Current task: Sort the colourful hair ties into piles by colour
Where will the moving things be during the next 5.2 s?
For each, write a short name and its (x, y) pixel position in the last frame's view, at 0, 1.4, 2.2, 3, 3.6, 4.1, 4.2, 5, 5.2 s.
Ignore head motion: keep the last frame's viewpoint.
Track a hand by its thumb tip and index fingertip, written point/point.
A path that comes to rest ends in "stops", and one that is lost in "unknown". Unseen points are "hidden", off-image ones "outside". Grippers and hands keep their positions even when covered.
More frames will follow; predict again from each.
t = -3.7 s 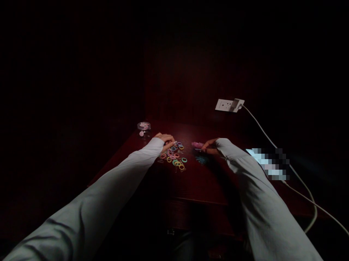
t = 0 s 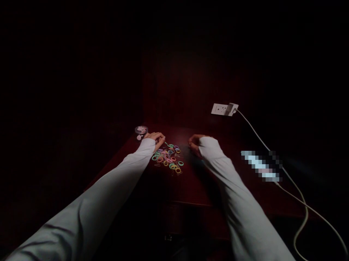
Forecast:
left hand: (163, 138)/(163, 141) (159, 145)/(162, 144) (162, 148)/(165, 147) (168, 151)/(171, 150) (171, 155)/(175, 153) stops
right hand: (188, 143)/(189, 143) (178, 152)/(175, 149) (179, 157)/(174, 147) (178, 150)/(174, 147) (177, 147)/(176, 151) (177, 150)/(176, 153) (178, 150)/(177, 153) (176, 146)/(177, 153) (176, 146)/(178, 153)

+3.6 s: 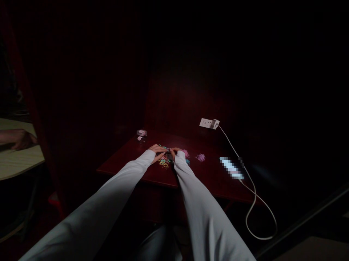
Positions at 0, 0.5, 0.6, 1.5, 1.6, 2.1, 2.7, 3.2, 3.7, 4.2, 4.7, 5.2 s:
purple hair tie: (168, 150) (169, 152) (169, 152) (169, 151) (169, 151) (179, 150) hidden hidden hidden hidden hidden hidden
left hand: (164, 153)/(168, 152) (164, 153)/(168, 153) (164, 154)/(168, 153) (164, 153)/(168, 154) (164, 153)/(168, 153) (163, 154)/(167, 153) (159, 150)/(160, 150) (158, 150)/(159, 150) (156, 150)/(158, 149) (159, 154)/(161, 153) stops
right hand: (170, 148)/(169, 151) (169, 150)/(168, 153) (170, 151)/(169, 153) (169, 147)/(169, 153) (169, 147)/(169, 153) (180, 146)/(180, 150) (186, 155)/(187, 157) (188, 154)/(188, 155) (176, 155)/(175, 150) (168, 159)/(165, 153) stops

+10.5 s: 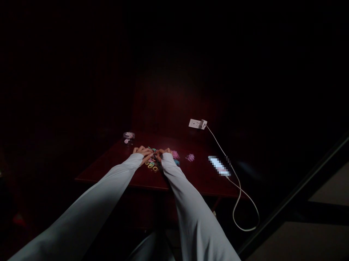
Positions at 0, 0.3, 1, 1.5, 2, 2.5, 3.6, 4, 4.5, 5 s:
purple hair tie: hidden hidden hidden hidden (157, 153) (155, 154) (193, 146) hidden hidden hidden
right hand: (157, 155)/(155, 153) (157, 156)/(155, 155) (158, 157)/(155, 155) (157, 156)/(155, 155) (159, 155)/(157, 153) (158, 156)/(155, 154) (194, 146)/(193, 147) (179, 156)/(179, 158) (179, 158)/(179, 161) (159, 157)/(159, 156)

